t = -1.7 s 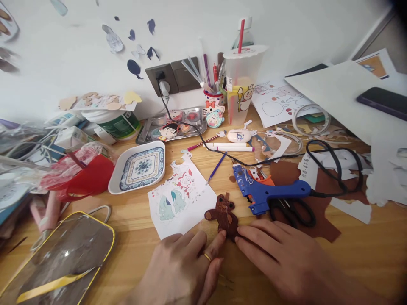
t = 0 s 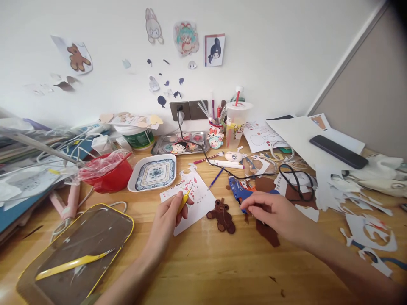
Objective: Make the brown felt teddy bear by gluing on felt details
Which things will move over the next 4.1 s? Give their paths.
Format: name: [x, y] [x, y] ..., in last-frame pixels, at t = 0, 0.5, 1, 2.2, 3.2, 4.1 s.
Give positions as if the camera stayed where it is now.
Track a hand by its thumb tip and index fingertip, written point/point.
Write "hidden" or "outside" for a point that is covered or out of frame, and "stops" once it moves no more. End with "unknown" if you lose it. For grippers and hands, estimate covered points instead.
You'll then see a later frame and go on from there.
yellow tweezers: [184, 201] [185, 200] [185, 202] [217, 210] [237, 213] [233, 213]
small brown felt oval: hidden hidden hidden [234, 218] [245, 203] [244, 206]
left hand: [183, 190]/[193, 202] [184, 192]/[192, 205] [185, 192]/[192, 207] [242, 222]/[229, 215] [223, 231]/[240, 208] [223, 227]/[230, 213]
right hand: [249, 206]/[241, 211] [234, 189]/[236, 197] [207, 188]/[206, 182] [239, 217]/[238, 224] [250, 205]/[249, 212] [250, 207]/[248, 214]

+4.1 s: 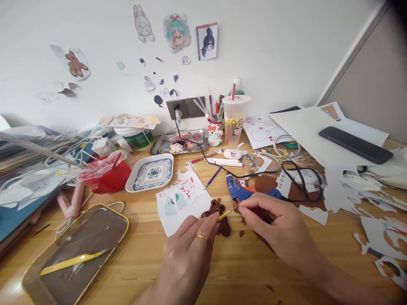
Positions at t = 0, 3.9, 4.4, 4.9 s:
blue hot glue gun: [245, 192] hidden hidden [283, 171]
yellow tweezers: [223, 216] [206, 211] stops
small brown felt oval: [236, 208] [214, 191] stops
left hand: [213, 230]/[219, 215] [205, 208]/[211, 220] [204, 207]/[210, 218] [203, 206]/[208, 221]

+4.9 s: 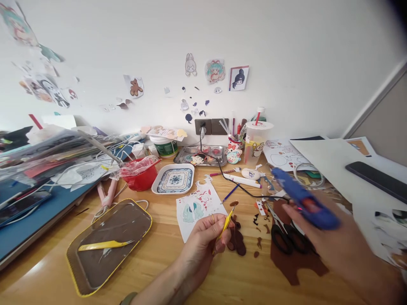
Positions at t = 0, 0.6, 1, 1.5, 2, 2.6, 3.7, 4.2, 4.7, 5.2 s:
blue hot glue gun: [304, 199] [262, 221] [258, 220] stops
yellow tweezers: [228, 220] [233, 226] [235, 229] [229, 224] [218, 220] [226, 227] [220, 213] [224, 216] [225, 218] [226, 219]
small brown felt oval: [234, 203] [244, 220] [249, 220] [238, 217] [228, 216] [239, 225] [237, 247] stops
left hand: [225, 218]/[229, 232] [229, 222]/[236, 233] [231, 225]/[237, 235] [226, 220]/[229, 230] [218, 218]/[219, 225] [215, 231]/[222, 224] [232, 235]/[223, 211] [232, 253]/[226, 218] [232, 250]/[226, 221] [230, 250]/[226, 224]
right hand: [285, 209]/[291, 209] [267, 227]/[270, 206] [266, 223]/[263, 222] [277, 217]/[278, 227] [257, 229]/[254, 234] [243, 224]/[242, 232] [256, 263]/[247, 259] [255, 264]/[244, 256] [261, 261]/[245, 248] [258, 262]/[238, 249]

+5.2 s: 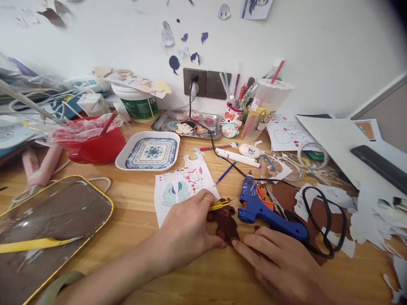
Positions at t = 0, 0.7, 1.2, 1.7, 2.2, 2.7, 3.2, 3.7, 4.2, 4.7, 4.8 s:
yellow tweezers: [219, 205] [219, 205] [218, 205] [218, 205] [217, 205] [218, 205] [215, 208] [205, 196] [223, 225] [203, 196] [198, 187]
small brown felt oval: [253, 249] [253, 249] [253, 249] [253, 249] [253, 249] [253, 249] [253, 249] [245, 246] outside outside outside
left hand: [222, 243]/[219, 211] [223, 242]/[219, 209] [223, 243]/[219, 210] [223, 243]/[218, 209] [224, 242]/[219, 209] [223, 243]/[219, 210] [220, 245]/[219, 212] [221, 213]/[210, 202] [255, 242]/[246, 239] [226, 208]/[221, 206] [221, 200]/[216, 198]
right hand: [256, 258]/[233, 242] [258, 254]/[237, 240] [255, 257]/[234, 242] [259, 253]/[235, 238] [254, 256]/[231, 240] [259, 259]/[235, 241] [270, 236]/[262, 221] [254, 246]/[250, 247] [268, 236]/[260, 245] outside outside

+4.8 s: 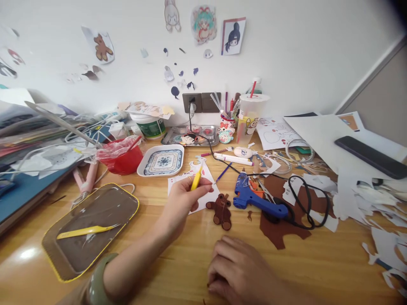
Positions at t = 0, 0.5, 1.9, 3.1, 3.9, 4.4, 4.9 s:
blue hot glue gun: [252, 197] [252, 197] [256, 187] [278, 203] [280, 205] [281, 205] [281, 202]
yellow tweezers: [196, 179] [209, 201] [200, 189] [195, 185] [196, 186] [194, 185] [193, 183]
small brown felt oval: [215, 268] [238, 208] [213, 201] [207, 194] stops
left hand: [213, 186]/[210, 186] [229, 205]/[227, 206] [217, 195]/[215, 199] [211, 189]/[210, 197] [212, 189]/[212, 196] [211, 188]/[211, 196] [209, 187]/[212, 193]
right hand: [208, 278]/[212, 281] [241, 207]/[243, 210] [264, 198]/[263, 184] [273, 217]/[280, 236] [273, 221]/[288, 238] [274, 224]/[288, 234] [276, 217]/[287, 228]

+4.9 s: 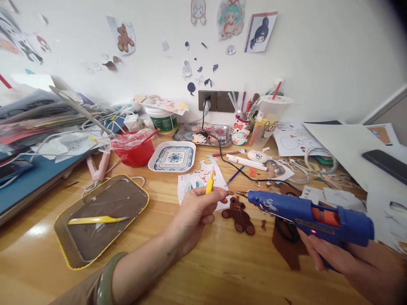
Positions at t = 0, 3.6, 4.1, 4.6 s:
blue hot glue gun: [308, 216] [259, 196] stops
yellow tweezers: [210, 184] hidden hidden [239, 264]
small brown felt oval: [225, 200] [271, 244] [267, 250] [263, 256]
right hand: [301, 232]/[312, 246] [273, 233]/[267, 239] [284, 253]/[276, 259] [270, 252]/[267, 257]

